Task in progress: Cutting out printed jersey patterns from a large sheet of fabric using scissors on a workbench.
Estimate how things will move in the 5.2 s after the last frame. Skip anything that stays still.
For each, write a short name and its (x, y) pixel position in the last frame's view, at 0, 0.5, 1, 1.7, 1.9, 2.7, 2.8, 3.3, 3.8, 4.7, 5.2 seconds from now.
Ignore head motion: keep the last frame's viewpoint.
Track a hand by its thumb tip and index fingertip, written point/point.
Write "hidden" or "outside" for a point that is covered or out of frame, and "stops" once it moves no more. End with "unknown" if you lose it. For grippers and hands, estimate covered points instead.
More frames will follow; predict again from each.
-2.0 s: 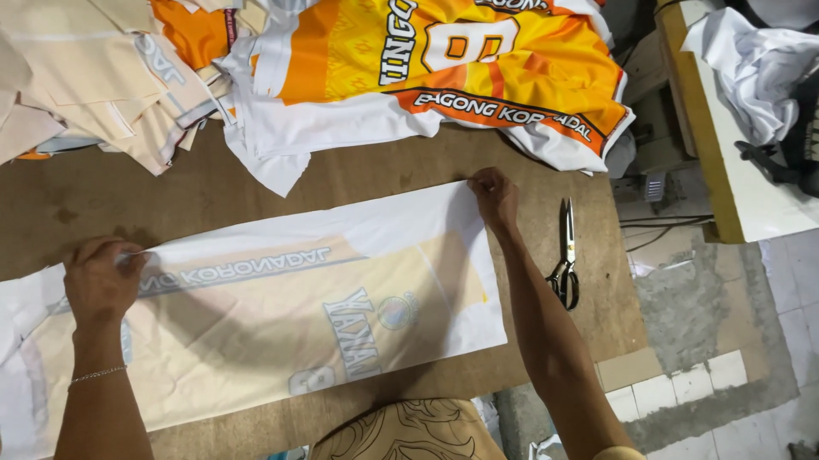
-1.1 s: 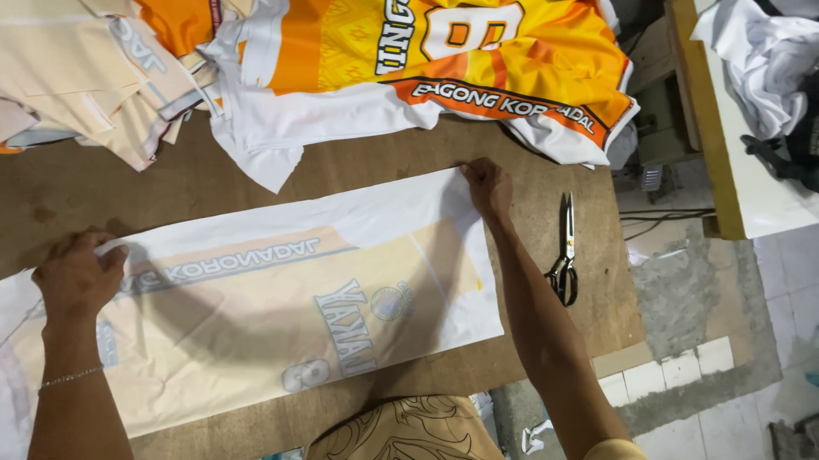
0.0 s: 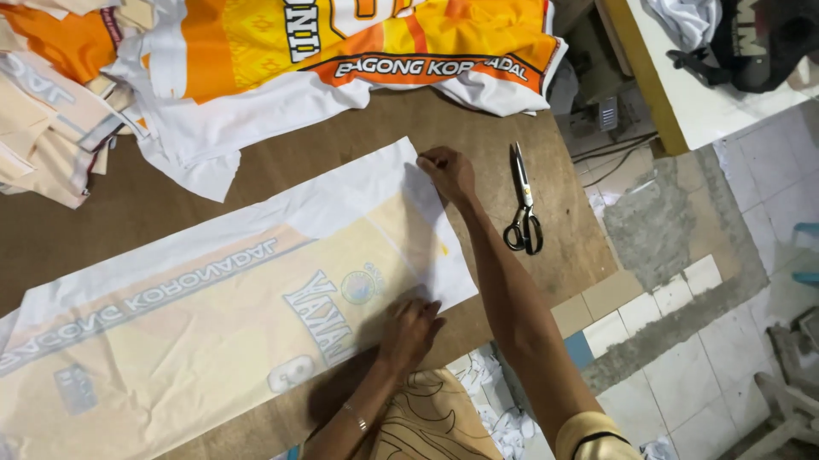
folded white fabric with pale jersey print: (215, 326) (213, 325) (215, 329) (282, 289) (318, 267) (331, 263) (330, 264) (304, 272) (254, 282) stops
black-handled tailor scissors: (523, 204) (523, 204) (523, 204) (523, 204) (523, 204) (523, 204) (523, 204) (523, 204) (523, 204) (566, 322) (572, 277)
left hand: (434, 322)/(435, 309) (439, 310)/(443, 308) (442, 333)/(449, 319) (273, 316)/(246, 296) (176, 379)/(134, 367) (42, 308)/(41, 307) (37, 305)/(35, 301) (151, 343)/(125, 325) (182, 330)/(145, 304) (505, 302)/(485, 262) (468, 209)/(450, 188)
right hand: (417, 161)/(423, 156) (420, 160)/(424, 156) (411, 173)/(419, 161) (376, 245)/(374, 216) (408, 224)/(404, 195) (177, 433)/(157, 407) (167, 435)/(152, 409) (157, 434)/(154, 405) (437, 260)/(441, 248) (562, 353)/(565, 333) (580, 298)/(580, 281)

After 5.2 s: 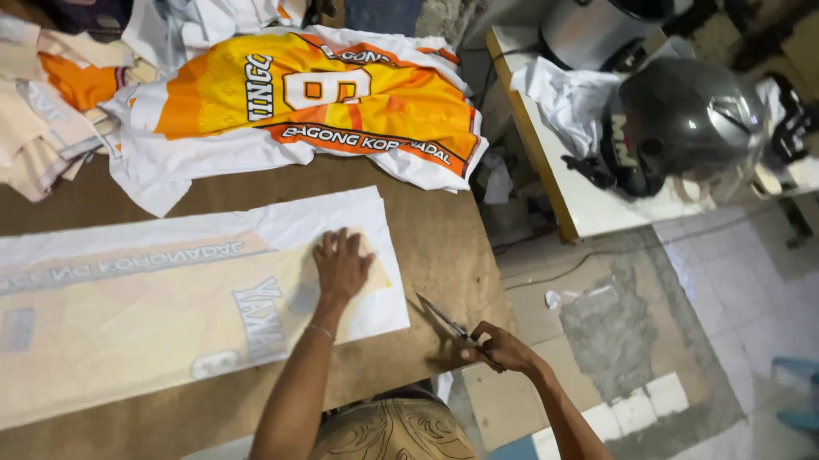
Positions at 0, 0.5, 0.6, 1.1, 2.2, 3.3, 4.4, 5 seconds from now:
black-handled tailor scissors: (461, 335) (450, 278) (444, 270) (430, 268) (378, 257) (363, 276) (409, 318) (411, 302)
small curved white fabric scrap: hidden hidden hidden hidden hidden (384, 291) (488, 328) (488, 328)
left hand: (372, 257)/(359, 237) (429, 333)/(406, 312) (433, 328)/(407, 312) (440, 310)/(406, 300) (440, 301)/(406, 296) (420, 314)/(410, 296) (354, 287)/(347, 267) (357, 288)/(349, 267)
right hand: (463, 356)/(473, 343) (468, 288)/(466, 278) (463, 280)/(460, 270) (447, 276)/(445, 266) (400, 250)/(380, 243) (388, 263)/(367, 260) (406, 343)/(418, 332) (405, 324)/(422, 321)

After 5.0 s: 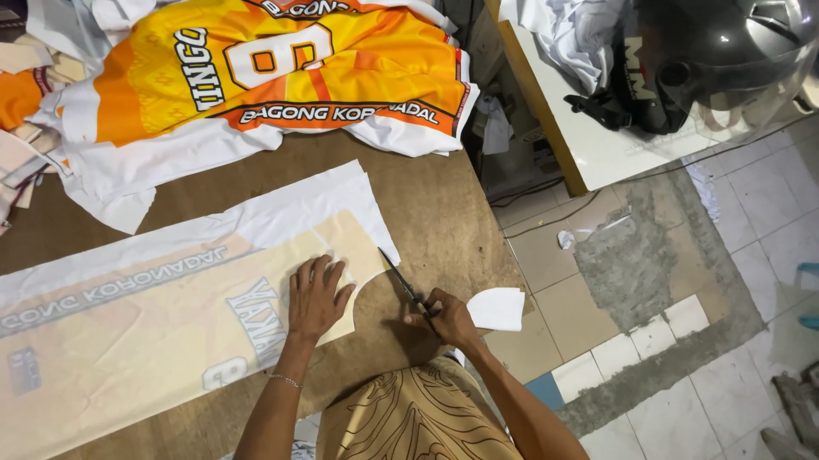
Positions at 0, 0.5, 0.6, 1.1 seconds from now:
black-handled tailor scissors: (412, 294) (394, 271) (392, 270) (381, 253)
right hand: (408, 318)/(426, 309) (398, 297)/(411, 290) (396, 295)/(408, 287) (388, 276)/(394, 267)

